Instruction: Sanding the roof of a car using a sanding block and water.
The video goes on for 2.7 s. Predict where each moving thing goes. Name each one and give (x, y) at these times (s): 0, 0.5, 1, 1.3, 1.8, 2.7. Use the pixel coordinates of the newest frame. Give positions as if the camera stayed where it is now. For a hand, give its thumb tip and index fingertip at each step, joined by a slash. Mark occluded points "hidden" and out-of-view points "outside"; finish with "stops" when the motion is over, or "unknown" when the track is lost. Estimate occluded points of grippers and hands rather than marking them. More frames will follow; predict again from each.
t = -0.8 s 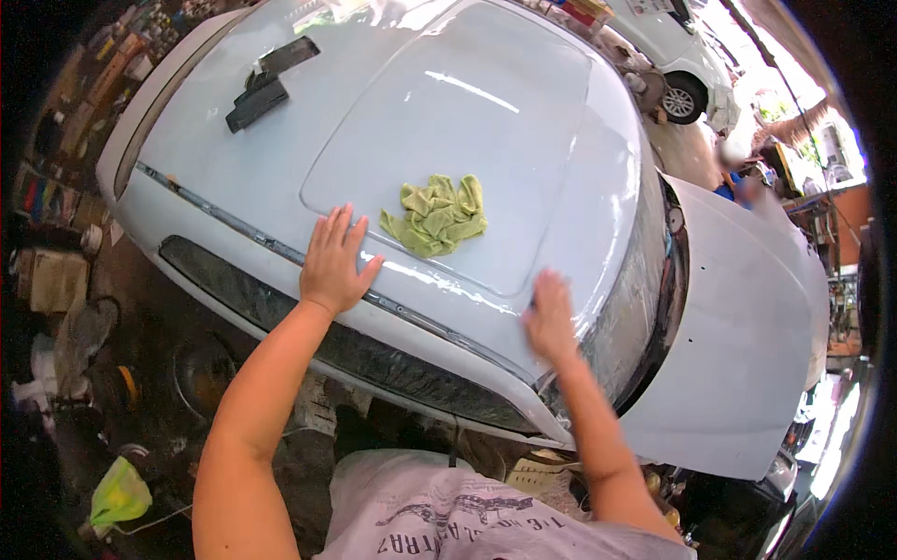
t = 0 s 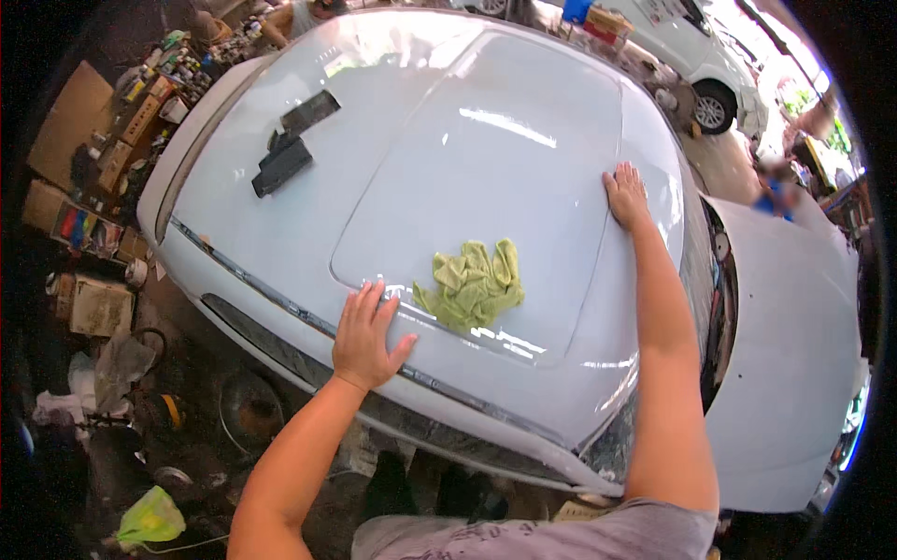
small dark sanding block: (621, 188) (620, 231) (607, 359) (633, 315) (663, 254) (607, 366)
right hand: (605, 188)/(620, 172) (605, 229)/(620, 206) (593, 358)/(613, 319) (638, 226)/(655, 212) (646, 249)/(663, 234) (590, 369)/(618, 345)

